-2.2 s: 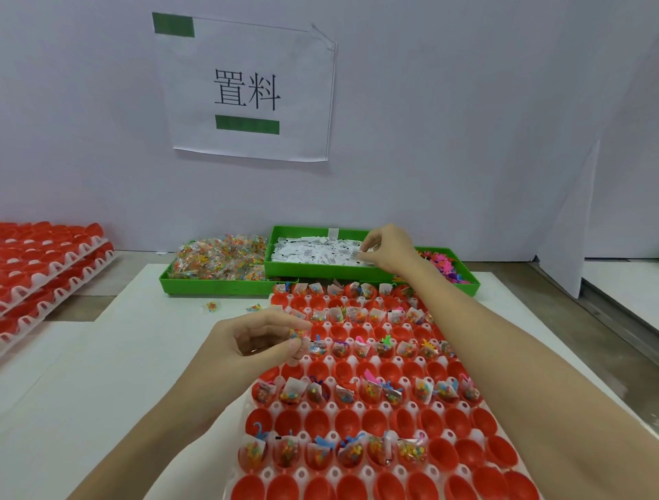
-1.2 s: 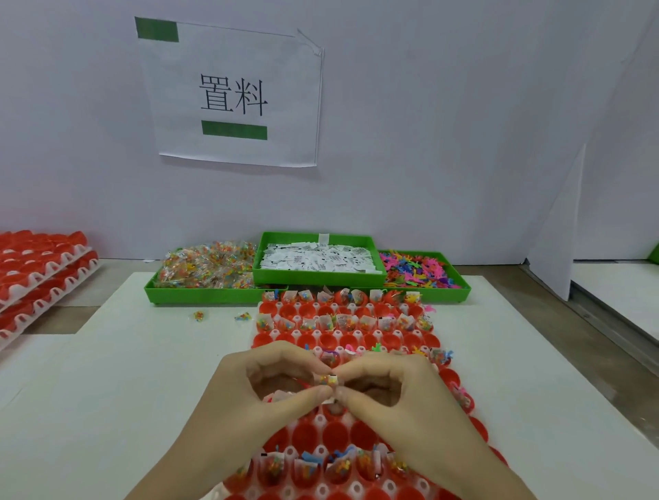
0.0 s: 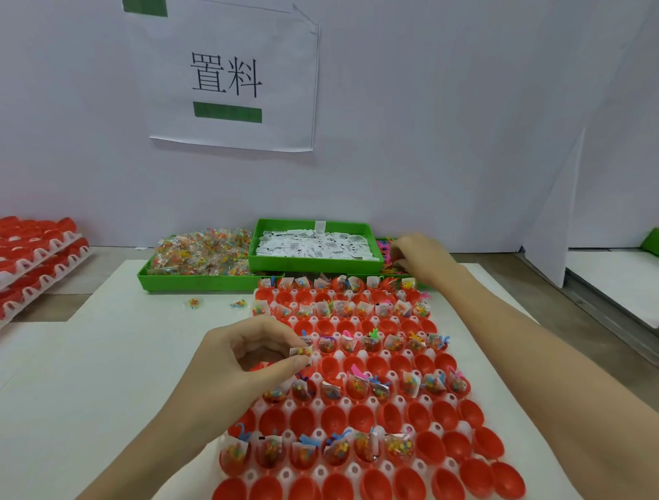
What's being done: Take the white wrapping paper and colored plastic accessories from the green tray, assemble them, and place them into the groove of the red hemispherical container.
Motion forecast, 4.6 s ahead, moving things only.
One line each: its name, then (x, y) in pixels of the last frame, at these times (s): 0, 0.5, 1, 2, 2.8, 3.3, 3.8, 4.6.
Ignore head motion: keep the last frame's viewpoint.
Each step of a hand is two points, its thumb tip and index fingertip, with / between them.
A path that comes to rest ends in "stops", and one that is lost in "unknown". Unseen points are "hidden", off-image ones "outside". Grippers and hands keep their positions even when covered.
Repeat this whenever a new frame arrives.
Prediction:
clear packet of colored beads: (302, 352) (306, 341) (331, 362) (434, 437) (430, 442) hidden hidden (428, 446)
white paper slip: (295, 352) (297, 341) (322, 363) (434, 431) (432, 435) hidden hidden (424, 439)
small red plastic accessory: hidden (406, 239) (341, 356) (435, 425) hidden hidden hidden hidden
left hand: (308, 363)/(301, 349) (310, 356)/(300, 330) (332, 380)/(325, 350) (429, 433)/(432, 428) (425, 424)/(434, 418) (426, 426)/(434, 428) (423, 422)/(435, 433) (226, 265)/(230, 256)
right hand: (401, 261)/(397, 259) (410, 245)/(406, 235) (345, 371)/(341, 357) (441, 439)/(433, 419) (440, 448)/(438, 442) (436, 447)/(432, 447) (435, 438)/(429, 433) (411, 295)/(391, 312)

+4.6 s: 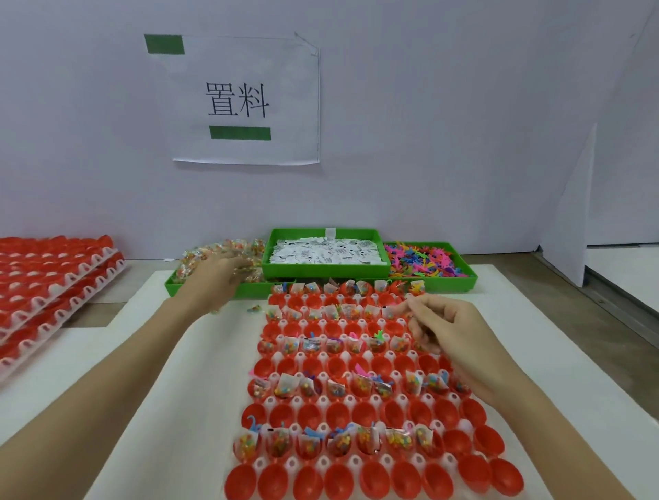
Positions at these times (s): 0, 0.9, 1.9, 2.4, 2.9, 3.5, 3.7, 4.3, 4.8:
clear packet of colored beads: hidden (253, 284) (264, 313) (301, 339) (322, 370) (308, 357) (308, 358) (311, 359) (332, 378)
white paper slip: hidden hidden (368, 259) (354, 283) (323, 365) (307, 363) (307, 363) (310, 364) (331, 384)
small pink plastic accessory: hidden hidden hidden hidden hidden hidden hidden (440, 252) (355, 361)
left hand: (242, 273)/(245, 264) (245, 288)/(250, 272) (265, 318)/(263, 321) (289, 342)/(295, 330) (316, 372)/(316, 361) (300, 358)/(304, 339) (299, 358)/(303, 342) (302, 361)/(306, 345) (322, 375)/(322, 356)
right hand: (410, 297)/(390, 313) (425, 301)/(406, 314) (375, 255)/(373, 255) (359, 276)/(360, 271) (335, 353)/(320, 350) (429, 263)/(428, 264) (414, 270)/(423, 269) (443, 242)/(442, 245) (361, 347)/(355, 348)

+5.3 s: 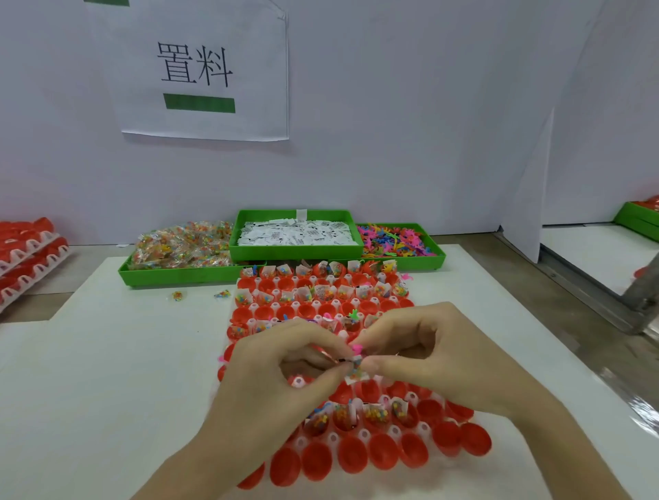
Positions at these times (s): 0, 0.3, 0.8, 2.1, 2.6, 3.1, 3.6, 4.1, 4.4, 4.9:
clear packet of colored beads: (354, 364) (431, 397) (433, 412) hidden (434, 400) stops
white paper slip: (352, 371) (432, 404) (434, 410) hidden hidden hidden (437, 393) stops
small pink plastic accessory: (356, 349) (430, 376) hidden hidden (438, 388) (441, 386) (438, 381) stops
left hand: (349, 367)/(351, 353) (430, 388)/(431, 381) (439, 402)/(435, 393) (476, 480)/(443, 462) (457, 431)/(455, 453) (447, 424)/(442, 445) (370, 324)/(362, 331) (206, 255)/(209, 245) (213, 258)/(215, 255) (190, 242)/(191, 248)
right hand: (364, 361)/(354, 345) (434, 383)/(430, 374) (438, 395)/(435, 389) (448, 391)/(447, 391) (440, 392)/(444, 391) (438, 397)/(445, 391) (454, 312)/(445, 334) (425, 309)/(416, 331) stops

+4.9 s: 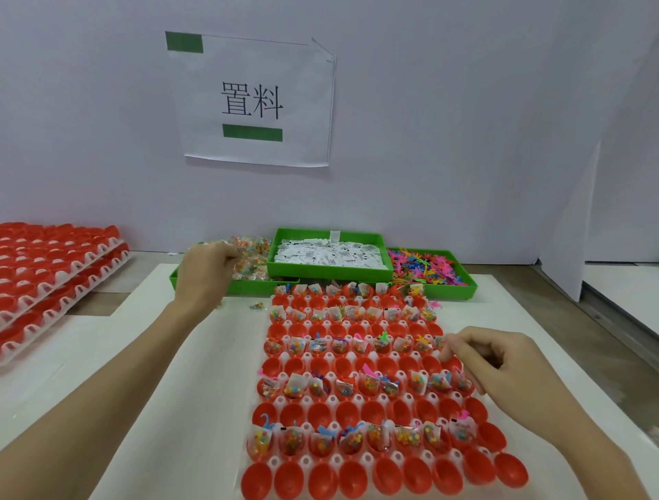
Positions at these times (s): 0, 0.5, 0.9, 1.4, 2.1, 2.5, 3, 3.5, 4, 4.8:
clear packet of colored beads: (237, 255) (247, 258) (276, 317) (274, 316) (275, 319) (284, 319) (324, 364) (312, 350) (313, 346) (344, 375)
white paper slip: hidden hidden hidden hidden (374, 249) (350, 267) (328, 358) (308, 345) (308, 342) (348, 371)
small red plastic accessory: hidden hidden hidden hidden hidden hidden hidden hidden (428, 272) (356, 353)
left hand: (234, 256)/(234, 262) (244, 263)/(246, 254) (267, 318)/(281, 313) (267, 319)/(272, 310) (270, 321)/(277, 311) (282, 327)/(282, 300) (316, 372)/(319, 356) (310, 365)/(316, 344) (306, 362)/(313, 341) (333, 386)/(335, 363)
right hand: (452, 338)/(442, 359) (455, 338)/(444, 358) (427, 316)/(413, 314) (369, 258)/(379, 262) (382, 246)/(384, 260) (350, 262)/(352, 267) (330, 356)/(320, 349) (425, 265)/(418, 267) (428, 271)/(429, 274) (361, 356)/(358, 349)

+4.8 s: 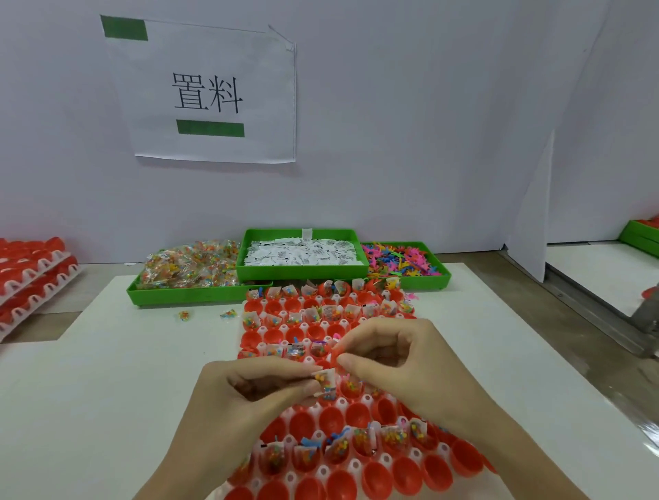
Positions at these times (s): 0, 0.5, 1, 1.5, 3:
clear packet of colored beads: (324, 382) (377, 374) (478, 415) hidden hidden
white paper slip: (328, 377) (383, 376) (477, 405) hidden hidden
small red plastic accessory: (336, 357) (380, 356) (477, 398) hidden hidden
left hand: (314, 396)/(315, 370) (377, 376)/(375, 349) (482, 409)/(478, 390) (467, 392)/(470, 402) (453, 378)/(460, 397)
right hand: (341, 359)/(338, 352) (393, 359)/(383, 358) (483, 417)/(482, 411) (479, 426)/(476, 422) (493, 431)/(487, 423)

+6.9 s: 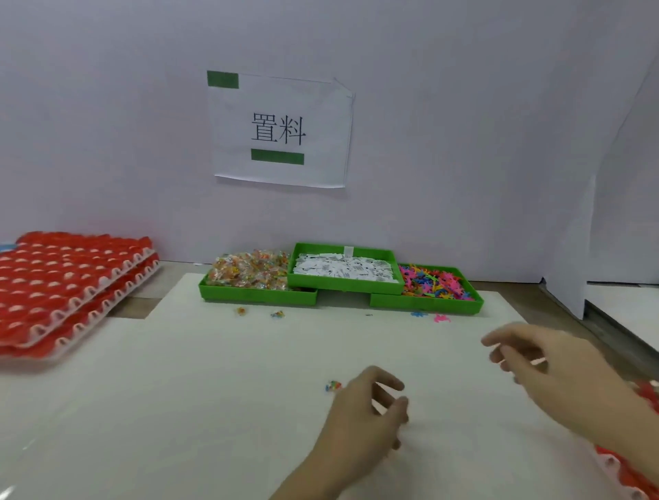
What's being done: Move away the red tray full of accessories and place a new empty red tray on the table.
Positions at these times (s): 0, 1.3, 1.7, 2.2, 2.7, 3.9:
red tray of empty egg shells: (57, 280) (7, 283) (12, 281) (13, 281) (8, 269) hidden

